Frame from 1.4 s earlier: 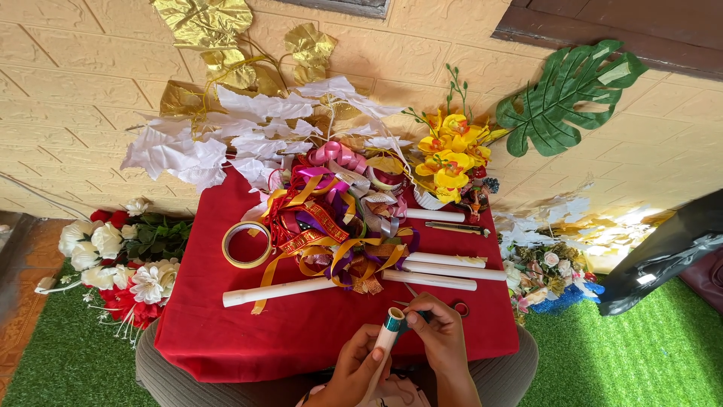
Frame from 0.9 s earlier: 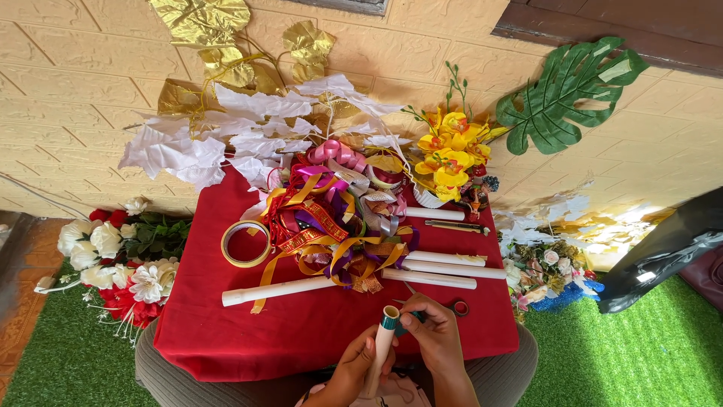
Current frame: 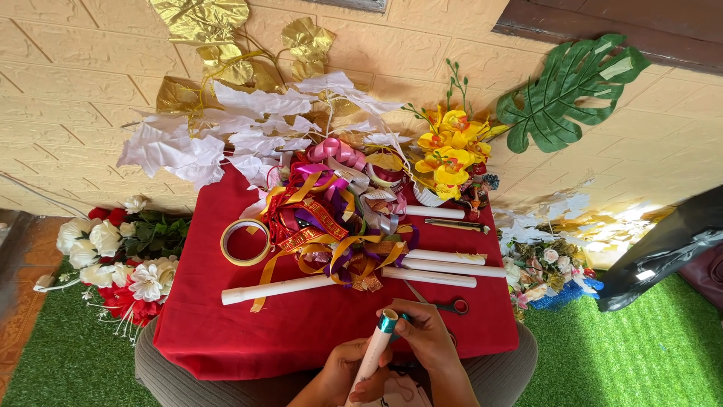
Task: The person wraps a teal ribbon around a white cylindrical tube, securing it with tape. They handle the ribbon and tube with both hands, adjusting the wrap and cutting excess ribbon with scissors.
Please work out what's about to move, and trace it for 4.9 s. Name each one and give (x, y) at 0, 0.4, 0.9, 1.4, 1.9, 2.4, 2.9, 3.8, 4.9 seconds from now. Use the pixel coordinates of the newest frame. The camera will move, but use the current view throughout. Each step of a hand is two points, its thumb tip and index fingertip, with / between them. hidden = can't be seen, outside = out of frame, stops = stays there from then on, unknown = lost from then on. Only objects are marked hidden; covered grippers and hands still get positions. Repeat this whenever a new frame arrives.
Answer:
white cylindrical tube: (372, 356) (375, 350) (377, 343) (375, 342) stops
teal ribbon: (392, 323) (402, 316) (405, 315) (400, 314) (400, 309) (398, 312) stops
left hand: (377, 347)/(385, 362) (373, 325)/(395, 335) (386, 337)/(387, 333) (373, 325)/(390, 336) (379, 328)/(392, 334) (386, 338)/(395, 337) (383, 333)/(386, 324) (372, 321)/(391, 323) (372, 322)/(388, 323)
right hand: (398, 321)/(380, 310) (406, 310)/(397, 298) (408, 309)/(403, 297) (402, 310)/(405, 305) (408, 310)/(409, 307) (406, 308)/(404, 308) (408, 305)/(406, 304) (402, 308)/(400, 307) (398, 312)/(395, 309)

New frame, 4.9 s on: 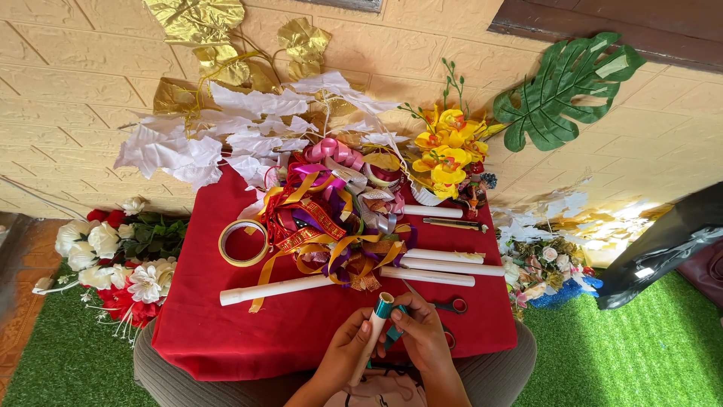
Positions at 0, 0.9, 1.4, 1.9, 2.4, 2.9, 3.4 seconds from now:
white cylindrical tube: (369, 338) (365, 337) (364, 342) (364, 341) (363, 332) (359, 325) (358, 322)
left hand: (369, 321)/(386, 322) (364, 316)/(384, 324) (367, 328)/(384, 330) (379, 333)/(372, 326) (366, 316)/(367, 333) (376, 322)/(366, 320) (370, 317)/(370, 321)
right hand: (396, 311)/(394, 308) (403, 319)/(401, 317) (395, 317)/(394, 315) (396, 316)/(395, 314) (391, 318)/(393, 318) (379, 325)/(381, 323) (379, 324)/(376, 318)

